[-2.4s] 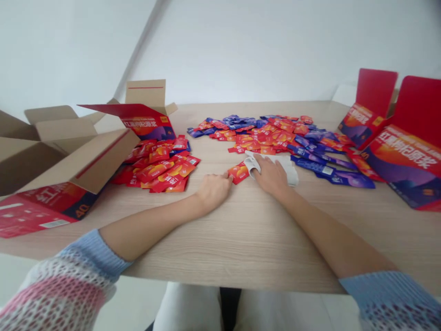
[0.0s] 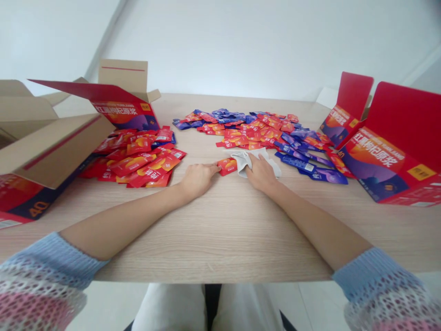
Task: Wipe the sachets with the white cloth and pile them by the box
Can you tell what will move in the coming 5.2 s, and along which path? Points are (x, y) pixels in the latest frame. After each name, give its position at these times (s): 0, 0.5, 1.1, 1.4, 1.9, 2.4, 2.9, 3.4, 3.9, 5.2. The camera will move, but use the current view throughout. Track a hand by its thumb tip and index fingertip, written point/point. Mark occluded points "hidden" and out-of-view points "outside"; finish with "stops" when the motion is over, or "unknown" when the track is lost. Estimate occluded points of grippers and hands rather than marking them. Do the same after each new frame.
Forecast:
white cloth: (254, 161) (237, 168) (241, 169) (263, 156) (233, 173) (246, 163) (239, 165) (237, 171) (246, 160) (243, 178)
left hand: (208, 176)/(221, 169) (210, 175)/(215, 175) (212, 175)/(219, 174) (211, 175)/(215, 176) (211, 172)/(212, 175) (214, 174)/(213, 178) (215, 173)/(215, 175) (214, 171)/(216, 172) (213, 167)/(219, 165) (211, 181)/(216, 178)
right hand: (246, 165)/(243, 152) (235, 182)/(222, 166) (242, 175)/(228, 177) (261, 166)/(246, 157) (237, 188)/(219, 168) (242, 175)/(234, 157) (243, 177)/(228, 160) (238, 187)/(221, 171) (242, 173)/(234, 155) (235, 190)/(225, 172)

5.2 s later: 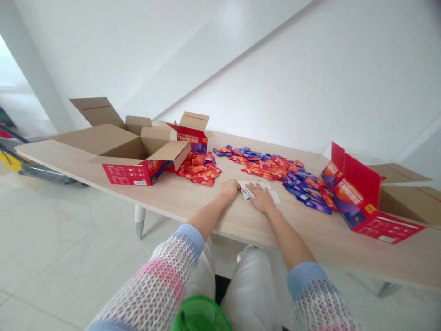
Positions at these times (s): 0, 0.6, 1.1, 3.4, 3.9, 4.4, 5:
white cloth: (257, 191) (255, 188) (261, 188) (250, 188) (265, 178) (250, 185) (269, 185)
left hand: (237, 188)/(240, 188) (237, 185)/(240, 188) (236, 185)/(243, 188) (242, 194)/(238, 169) (242, 188)/(242, 176) (244, 194)/(238, 170) (244, 192)/(244, 181)
right hand: (251, 198)/(246, 185) (249, 190)/(245, 181) (253, 188)/(253, 180) (253, 191)/(247, 187) (268, 186)/(266, 176) (254, 188)/(250, 183) (277, 176)/(276, 184)

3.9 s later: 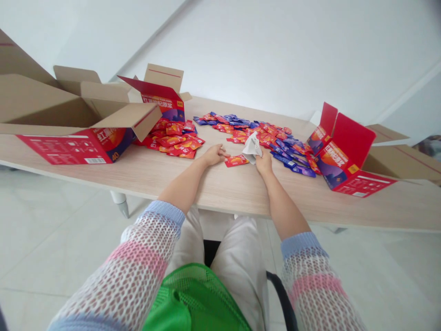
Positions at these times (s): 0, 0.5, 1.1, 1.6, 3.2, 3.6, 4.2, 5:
white cloth: (252, 147) (236, 157) (256, 155) (258, 160) (240, 158) (243, 148) (238, 156) (265, 149)
left hand: (227, 160)/(227, 148) (230, 166)/(222, 141) (230, 164)/(229, 152) (230, 169)/(230, 145) (229, 167)/(221, 140) (229, 167)/(228, 145) (228, 165)/(230, 151) (223, 150)/(221, 157)
right hand: (255, 156)/(253, 146) (240, 159)/(235, 154) (265, 144)/(263, 153) (248, 153)/(250, 153) (233, 164)/(228, 156) (253, 148)/(249, 150) (229, 162)/(227, 153) (284, 143)/(271, 145)

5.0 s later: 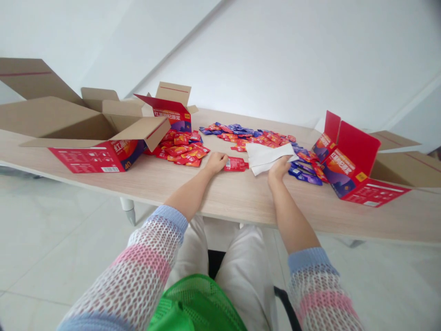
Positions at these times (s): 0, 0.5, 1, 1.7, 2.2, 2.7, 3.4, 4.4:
white cloth: (269, 156) (238, 163) (249, 168) (247, 155) (242, 166) (261, 167) (237, 168) (258, 168)
right hand: (287, 151)/(275, 153) (234, 168)/(234, 152) (238, 169)/(236, 162) (248, 158)/(247, 159) (235, 171)/(231, 162) (249, 165)/(252, 168) (230, 173)/(225, 164) (253, 163)/(258, 171)

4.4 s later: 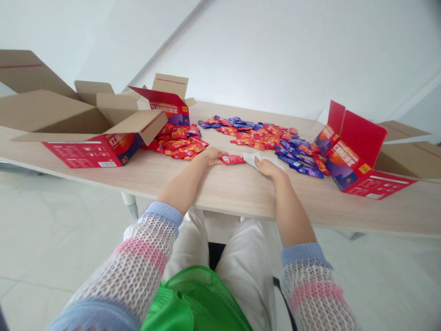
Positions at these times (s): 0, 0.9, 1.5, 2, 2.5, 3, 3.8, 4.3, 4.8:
white cloth: (258, 162) (239, 161) (264, 162) (240, 160) (257, 161) (274, 165) (240, 158) (265, 162) (234, 159)
right hand: (253, 156)/(257, 165) (234, 161)/(232, 156) (252, 158)/(257, 163) (233, 163)/(231, 153) (246, 161)/(246, 156) (257, 156)/(260, 154) (236, 163)/(233, 154) (253, 158)/(256, 156) (232, 164)/(228, 155)

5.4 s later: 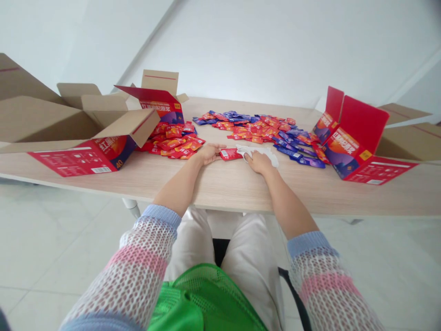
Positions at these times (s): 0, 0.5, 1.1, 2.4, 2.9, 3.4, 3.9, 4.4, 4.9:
white cloth: (257, 155) (234, 156) (259, 156) (264, 157) (264, 157) (263, 155) (258, 158) (263, 154) (242, 147)
red sachet: (230, 154) (230, 154) (230, 154) (190, 140) (192, 141) stops
red sachet: (236, 137) (236, 137) (236, 137) (236, 137) (236, 137) (236, 137) (238, 136) (237, 144) (237, 163)
left hand: (221, 152)/(227, 147) (225, 151)/(230, 145) (224, 153)/(227, 147) (191, 143)/(186, 143) unknown
right hand: (244, 153)/(248, 152) (230, 163)/(226, 153) (247, 158)/(251, 152) (250, 157)/(252, 152) (250, 157)/(252, 152) (248, 156)/(252, 151) (243, 158)/(248, 151) (254, 147)/(256, 154) (248, 147)/(244, 149)

